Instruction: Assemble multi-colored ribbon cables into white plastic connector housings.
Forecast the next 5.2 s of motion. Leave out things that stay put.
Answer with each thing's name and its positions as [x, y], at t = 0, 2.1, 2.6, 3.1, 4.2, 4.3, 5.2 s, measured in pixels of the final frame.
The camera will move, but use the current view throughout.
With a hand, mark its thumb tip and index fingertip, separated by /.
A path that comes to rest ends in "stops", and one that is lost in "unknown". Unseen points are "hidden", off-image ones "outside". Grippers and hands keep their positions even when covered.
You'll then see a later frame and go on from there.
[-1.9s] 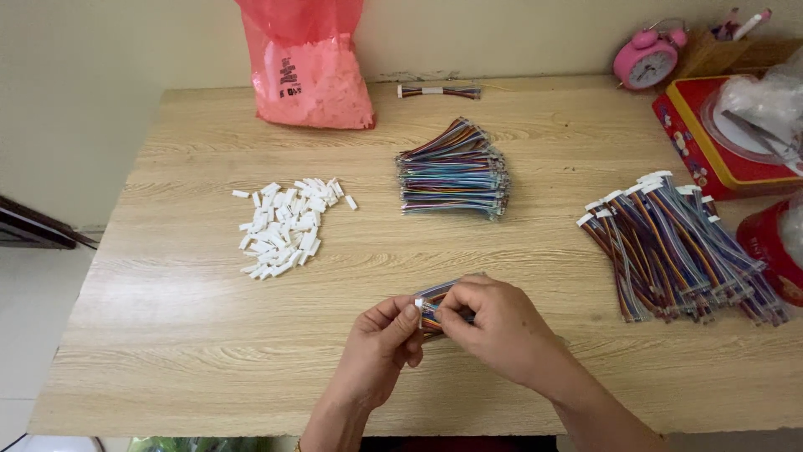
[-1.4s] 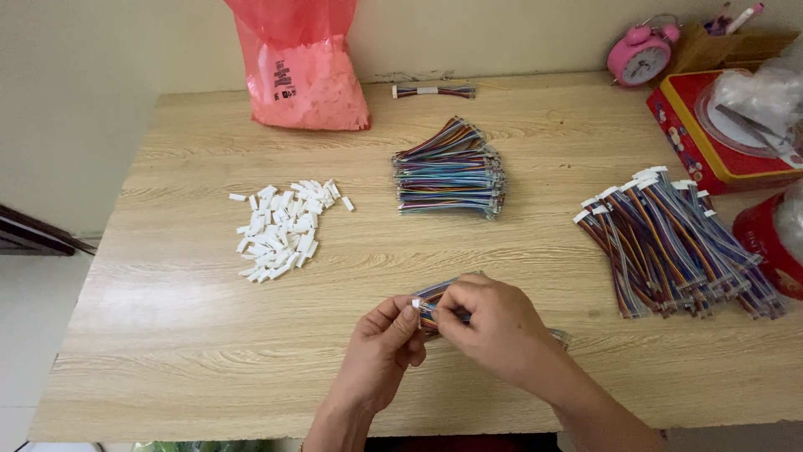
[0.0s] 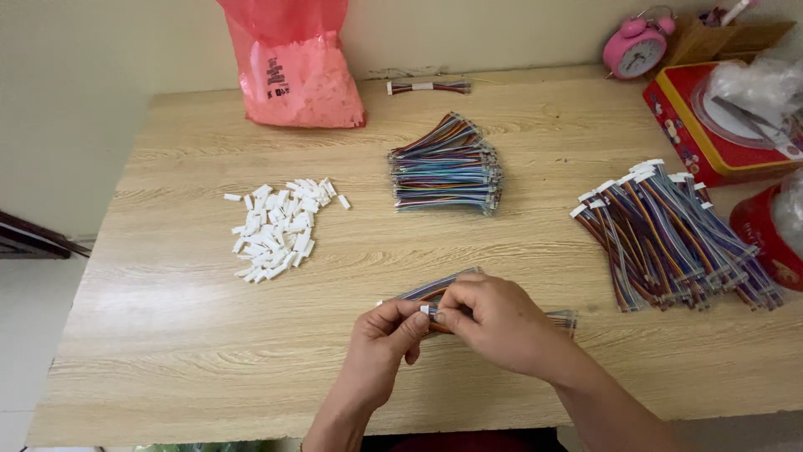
bunch of multi-colored ribbon wires: hidden [423, 130] [420, 126] [440, 98] [382, 252] [383, 253] [417, 280]
right hand: [441, 320]/[453, 319] [446, 118]/[440, 116] [457, 106]/[450, 105] [482, 110]/[480, 95] [450, 275]/[444, 256] [452, 276]/[446, 256] [448, 287]/[446, 267]

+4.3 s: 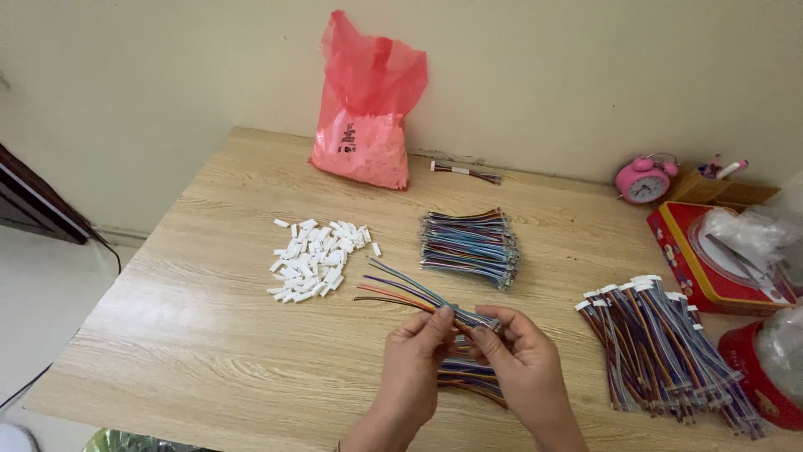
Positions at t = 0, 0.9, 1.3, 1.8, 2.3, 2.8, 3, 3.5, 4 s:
bunch of multi-colored ribbon wires: [427, 299] [450, 329] [448, 336] [458, 330] [466, 333] [467, 341] stops
left hand: [445, 311]/[451, 323] [430, 317]/[435, 327] [439, 330]/[447, 336] [448, 338]/[453, 333] [449, 340]/[458, 334] [453, 345]/[461, 342] [457, 350]/[462, 343] [451, 345]/[461, 347] [451, 343]/[458, 346]
right hand: [482, 332]/[477, 315] [479, 340]/[478, 323] [456, 341]/[450, 327] [458, 347]/[449, 342] [461, 355]/[457, 355] [467, 358]/[465, 366] [469, 354]/[469, 365] [468, 353]/[466, 362] [465, 353]/[461, 356]

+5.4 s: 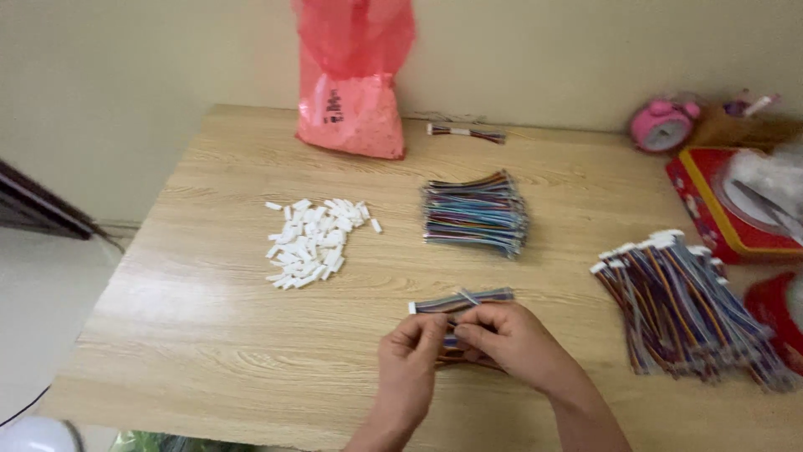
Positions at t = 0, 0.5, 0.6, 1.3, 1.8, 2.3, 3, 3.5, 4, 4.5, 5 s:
bunch of multi-colored ribbon wires: [462, 319] [468, 291] [468, 290] [476, 271] [477, 311] [484, 335] [483, 342] stops
white plastic connector housing: [376, 225] [376, 225] [376, 225] [427, 262] [446, 315] [443, 321] stops
left hand: [439, 320]/[449, 328] [402, 258]/[403, 257] [389, 231]/[381, 227] [418, 262]/[425, 260] [443, 324]/[456, 316] [432, 321]/[443, 317] [438, 326]/[452, 310] stops
right hand: [459, 329]/[458, 337] [457, 306]/[458, 315] [458, 302]/[458, 311] [468, 279]/[463, 287] [464, 321]/[460, 328] [475, 343]/[480, 353] [471, 348]/[475, 354] [472, 347]/[477, 348] [472, 346]/[479, 345] [471, 350]/[479, 350] [467, 345]/[472, 355]

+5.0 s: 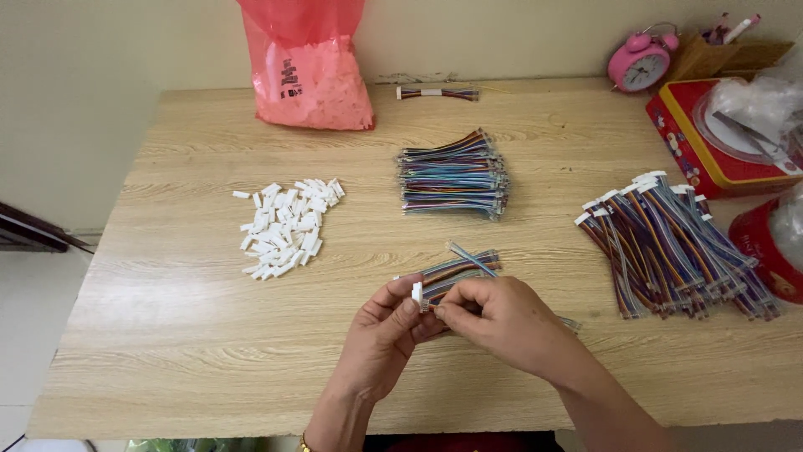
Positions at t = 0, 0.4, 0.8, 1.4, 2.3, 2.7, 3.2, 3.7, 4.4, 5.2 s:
left hand: [411, 298]/[421, 282] [416, 303]/[425, 283] [417, 305]/[425, 286] [419, 306]/[427, 288] [420, 309]/[427, 287] [419, 312]/[423, 292] [418, 310]/[422, 290] [423, 311]/[429, 292] [427, 313]/[431, 292] [425, 313]/[434, 303]

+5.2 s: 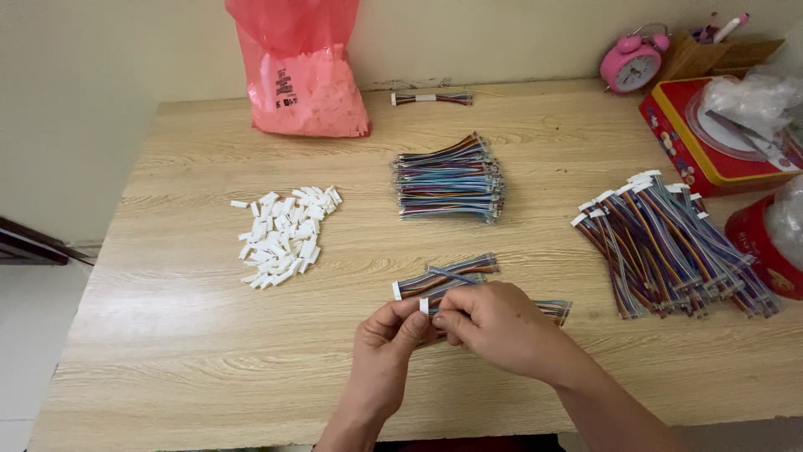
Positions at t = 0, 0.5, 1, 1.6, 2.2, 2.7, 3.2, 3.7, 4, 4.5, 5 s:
bunch of multi-colored ribbon wires: [462, 309] [456, 307] [439, 288] [451, 275] [434, 274] [458, 282] [447, 281] [447, 290] stops
white plastic connector housing: [424, 305] [416, 304] [375, 285] [393, 292] hidden hidden hidden hidden hidden hidden hidden
left hand: [423, 316]/[432, 306] [412, 312]/[423, 305] [370, 293]/[376, 284] [423, 294]/[418, 285] [468, 285]/[468, 276] [417, 270]/[425, 276] [436, 277]/[441, 289] [434, 281]/[444, 289] [434, 285]/[443, 289] [434, 283]/[443, 285] [430, 287]/[437, 284]
right hand: [439, 316]/[447, 328] [430, 313]/[437, 322] [488, 281]/[483, 281] [477, 276]/[470, 281] [479, 280]/[479, 283] [509, 280]/[505, 288] [452, 283]/[451, 274] [453, 289]/[455, 288] [458, 288]/[455, 295] stops

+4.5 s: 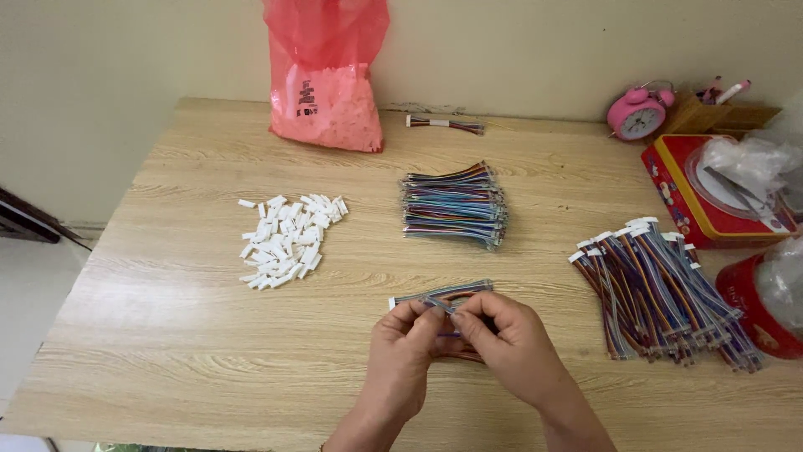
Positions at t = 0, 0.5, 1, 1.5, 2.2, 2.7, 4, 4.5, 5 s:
bunch of multi-colored ribbon wires: [448, 314] [448, 315] [453, 321] [459, 327] [449, 329] [463, 336] [445, 336] stops
left hand: [437, 307]/[446, 311] [433, 311]/[440, 309] [423, 303]/[444, 302] [439, 318]/[439, 317] [435, 318]/[434, 323] [426, 344]/[434, 340] [416, 318]/[422, 331] stops
right hand: [459, 317]/[459, 325] [456, 317]/[460, 327] [466, 321]/[468, 330] [475, 327]/[478, 337] [450, 325]/[450, 321] [468, 311]/[465, 317] [449, 335]/[458, 339] stops

